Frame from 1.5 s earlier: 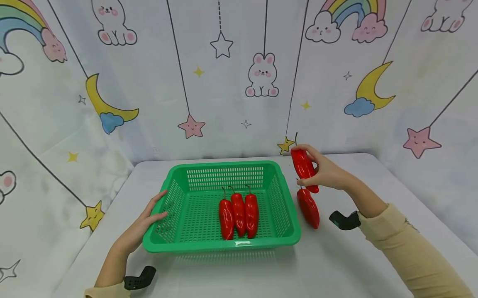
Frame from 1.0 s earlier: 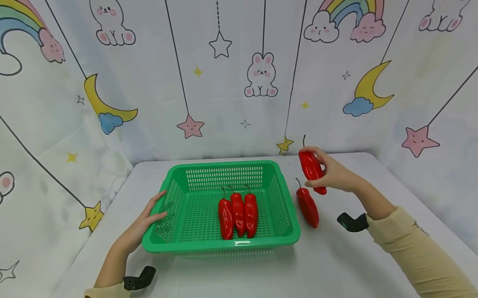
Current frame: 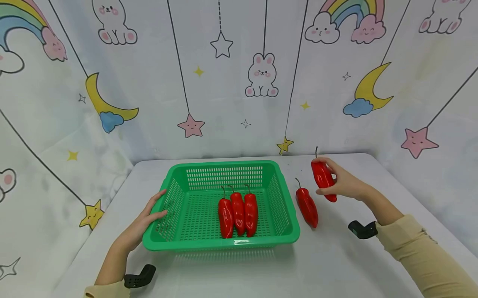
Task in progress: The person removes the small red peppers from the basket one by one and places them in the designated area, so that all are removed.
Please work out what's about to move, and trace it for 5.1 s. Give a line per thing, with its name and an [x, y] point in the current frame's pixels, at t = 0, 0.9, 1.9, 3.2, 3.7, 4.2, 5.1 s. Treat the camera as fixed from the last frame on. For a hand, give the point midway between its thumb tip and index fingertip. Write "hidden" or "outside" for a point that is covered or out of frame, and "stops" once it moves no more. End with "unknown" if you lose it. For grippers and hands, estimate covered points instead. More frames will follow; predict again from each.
red chili pepper: [323, 180] [324, 197] [323, 204] stops
right hand: [319, 178] [320, 196] [317, 204] [318, 202] [323, 197] [326, 191] [311, 178]

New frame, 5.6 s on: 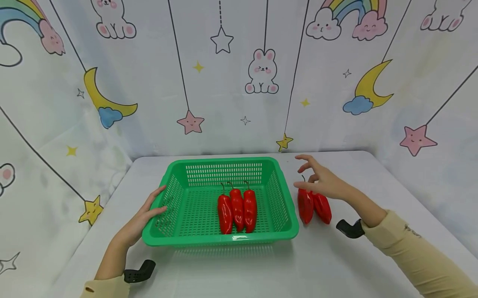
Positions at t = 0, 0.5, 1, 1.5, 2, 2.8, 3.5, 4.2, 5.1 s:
right hand: [297, 171] [289, 169] [280, 169] [264, 168] [251, 163] [231, 166] [223, 170] [219, 181] [218, 193]

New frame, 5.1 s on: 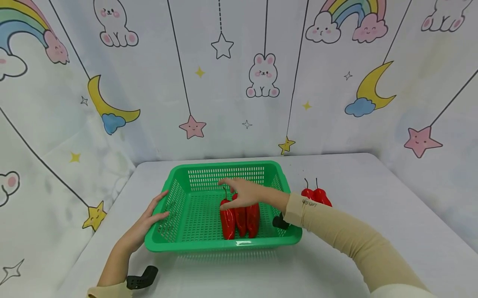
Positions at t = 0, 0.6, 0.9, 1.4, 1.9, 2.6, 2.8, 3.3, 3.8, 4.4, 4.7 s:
red chili pepper: [228, 219] [228, 219] [228, 219] [228, 219] [228, 219] [225, 221] [225, 221] [226, 220] [229, 218] [225, 209] [225, 204]
right hand: [220, 198] [221, 205] [220, 208] [218, 212] [215, 216] [214, 219] [214, 220] [214, 220] [217, 224] [215, 210] [215, 204]

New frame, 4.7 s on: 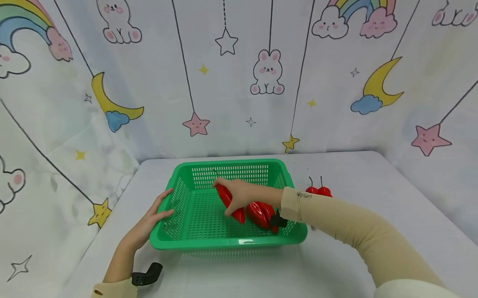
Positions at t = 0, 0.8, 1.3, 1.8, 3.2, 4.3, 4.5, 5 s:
red chili pepper: [229, 203] [248, 181] [263, 176] [277, 173] [314, 170] [336, 172] [339, 172] [344, 174]
right hand: [219, 202] [238, 181] [251, 172] [265, 168] [303, 165] [327, 166] [329, 167] [336, 168]

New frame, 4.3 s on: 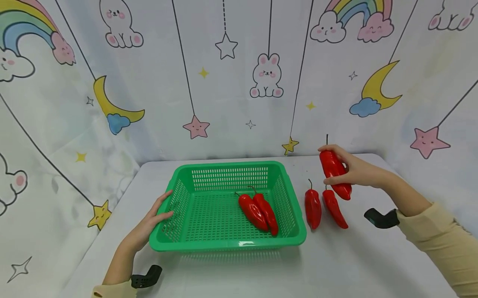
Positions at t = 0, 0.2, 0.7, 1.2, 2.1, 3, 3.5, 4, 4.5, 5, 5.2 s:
red chili pepper: [335, 174] [337, 174] [342, 176] [340, 183] [348, 204] [343, 209] [345, 211] [348, 207] stops
right hand: [325, 168] [328, 168] [335, 170] [337, 176] [343, 197] [336, 203] [337, 201] [343, 198] [343, 181] [331, 171] [325, 168]

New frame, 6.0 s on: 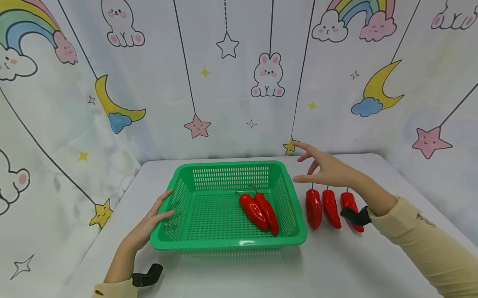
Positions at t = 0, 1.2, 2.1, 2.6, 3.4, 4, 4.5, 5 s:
right hand: [295, 161] [257, 166] [237, 176] [236, 182] [238, 201] [235, 209] [235, 220] [238, 220]

